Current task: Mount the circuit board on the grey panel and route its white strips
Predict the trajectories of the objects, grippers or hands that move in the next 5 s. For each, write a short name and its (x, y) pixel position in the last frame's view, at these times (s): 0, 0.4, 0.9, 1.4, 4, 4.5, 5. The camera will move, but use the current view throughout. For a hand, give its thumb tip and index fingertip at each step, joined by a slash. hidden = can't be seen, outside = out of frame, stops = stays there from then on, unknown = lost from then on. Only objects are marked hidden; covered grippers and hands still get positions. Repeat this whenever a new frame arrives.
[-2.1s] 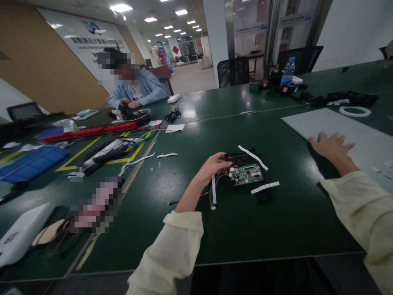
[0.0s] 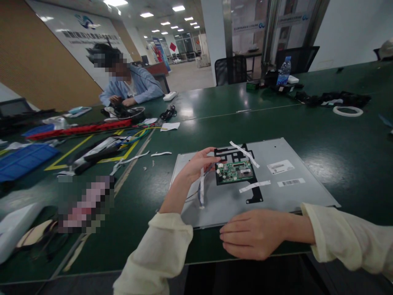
green circuit board on black bracket: (235, 170) (238, 176) (239, 176) (241, 179) (246, 184) stops
grey metal panel: (252, 182) (244, 187) (244, 187) (244, 187) (244, 187) (244, 187) (237, 190)
white tape strip: (202, 187) (205, 192) (211, 197) stops
left hand: (222, 160)/(221, 152) (225, 166)/(224, 156) (230, 169)/(227, 153) (233, 171)/(227, 157) unknown
right hand: (237, 255)/(226, 249) (236, 249)/(226, 244) (235, 246)/(224, 241) (236, 250)/(218, 238) unknown

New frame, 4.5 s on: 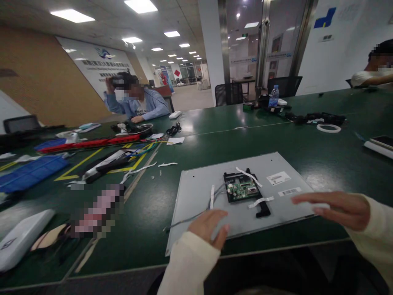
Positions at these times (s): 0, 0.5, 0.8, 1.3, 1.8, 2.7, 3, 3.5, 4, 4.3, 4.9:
green circuit board on black bracket: (242, 189) (242, 189) (242, 189) (242, 189) (242, 189) (242, 189) (242, 189) (250, 187) (253, 187) stops
grey metal panel: (241, 197) (238, 195) (247, 193) (247, 196) stops
left hand: (229, 230)/(229, 219) (215, 207)/(203, 195) (220, 202)/(209, 190) (218, 203)/(208, 192) (216, 204)/(209, 193) (214, 204)/(210, 193) (210, 207)/(210, 193) (255, 200)/(252, 185) stops
right hand: (314, 207)/(294, 201) (298, 189)/(296, 179) (307, 194)/(306, 184) (310, 195)/(308, 186) (309, 195)/(306, 185) (308, 194)/(305, 184) stops

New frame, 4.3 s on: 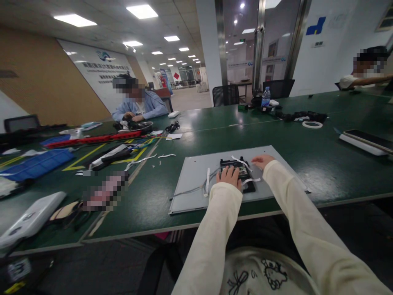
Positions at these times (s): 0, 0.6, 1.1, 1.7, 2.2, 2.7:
left hand: (239, 182)/(239, 170) (239, 182)/(239, 170) (237, 182)/(235, 168) (210, 184)/(211, 173) (210, 184)/(210, 173) (208, 186)/(206, 174)
right hand: (254, 164)/(251, 164) (250, 169)/(251, 168) (245, 177)/(241, 162) (244, 184)/(239, 171) (243, 190)/(237, 170) (246, 213)/(234, 188)

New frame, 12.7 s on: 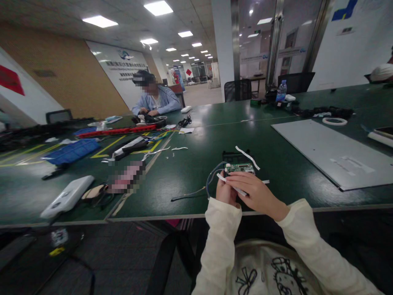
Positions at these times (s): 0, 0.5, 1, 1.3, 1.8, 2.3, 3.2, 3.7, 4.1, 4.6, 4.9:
green circuit board on black bracket: (240, 168) (239, 170) (239, 169) (239, 169) (239, 168) (235, 167) (221, 168) (235, 167) (246, 164) (245, 168) (246, 169)
grey metal panel: (329, 151) (329, 151) (334, 150) (334, 150) (321, 157) (292, 162) (264, 168) (258, 176) (252, 178) stops
white tape strip: (232, 184) (230, 184) (230, 182) (230, 182) (229, 181) (227, 182) (213, 184) (226, 186) (243, 177) (242, 181) (244, 186)
left hand: (235, 175)/(229, 170) (234, 173)/(229, 168) (234, 173)/(229, 168) (234, 172)/(229, 168) (233, 172)/(228, 167) (230, 172)/(224, 167) (217, 174)/(210, 170) (230, 174)/(224, 170) (242, 170)/(237, 165) (236, 173)/(237, 175) (238, 175)/(237, 171)
right hand: (238, 190)/(224, 183) (284, 157)/(282, 143) (300, 153)/(305, 153) (298, 155)/(303, 153) (291, 167)/(289, 159) (279, 186)/(271, 170) (292, 180)/(288, 165) (291, 184)/(280, 168) unknown

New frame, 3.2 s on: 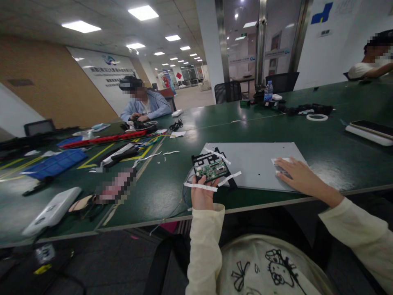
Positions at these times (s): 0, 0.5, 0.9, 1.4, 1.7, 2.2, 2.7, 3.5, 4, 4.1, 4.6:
green circuit board on black bracket: (211, 170) (223, 168) (234, 164) (234, 168) (234, 169) (236, 168) (236, 167) (237, 167) (237, 167) (236, 167) (240, 167)
grey metal panel: (252, 166) (245, 174) (240, 177) stops
white tape strip: (201, 186) (211, 185) (226, 177) (227, 180) (228, 185) (233, 186) (236, 188) (234, 186) (236, 187) (236, 187) (240, 157)
left hand: (207, 176)/(200, 173) (218, 175)/(213, 172) (231, 171)/(226, 165) (225, 174)/(227, 175) (227, 175)/(226, 172) (236, 176)/(236, 173) (237, 177)/(237, 171) (233, 176)/(238, 170) (235, 178)/(238, 170) (235, 178)/(237, 170) (241, 153)/(242, 151)
right hand: (279, 176)/(275, 162) (277, 180)/(267, 166) unknown

